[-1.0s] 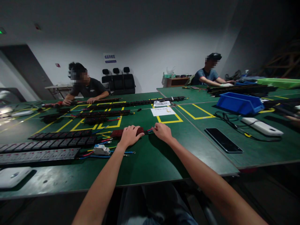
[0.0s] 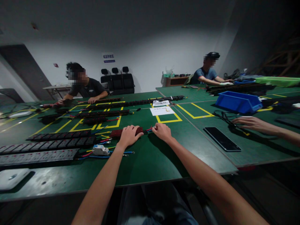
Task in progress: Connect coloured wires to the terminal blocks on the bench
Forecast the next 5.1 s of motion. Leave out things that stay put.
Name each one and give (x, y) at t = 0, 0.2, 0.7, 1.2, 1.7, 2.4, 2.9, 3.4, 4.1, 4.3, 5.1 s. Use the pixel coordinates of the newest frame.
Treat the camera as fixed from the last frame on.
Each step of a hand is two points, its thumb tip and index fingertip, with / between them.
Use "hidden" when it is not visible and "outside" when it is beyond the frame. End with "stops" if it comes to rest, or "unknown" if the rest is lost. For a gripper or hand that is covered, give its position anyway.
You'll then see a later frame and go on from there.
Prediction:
right hand: (154, 128)/(155, 130) (154, 128)/(155, 131) (154, 128)/(156, 131) (153, 129)/(158, 131) (154, 134)/(157, 135) (152, 129)/(156, 132) stops

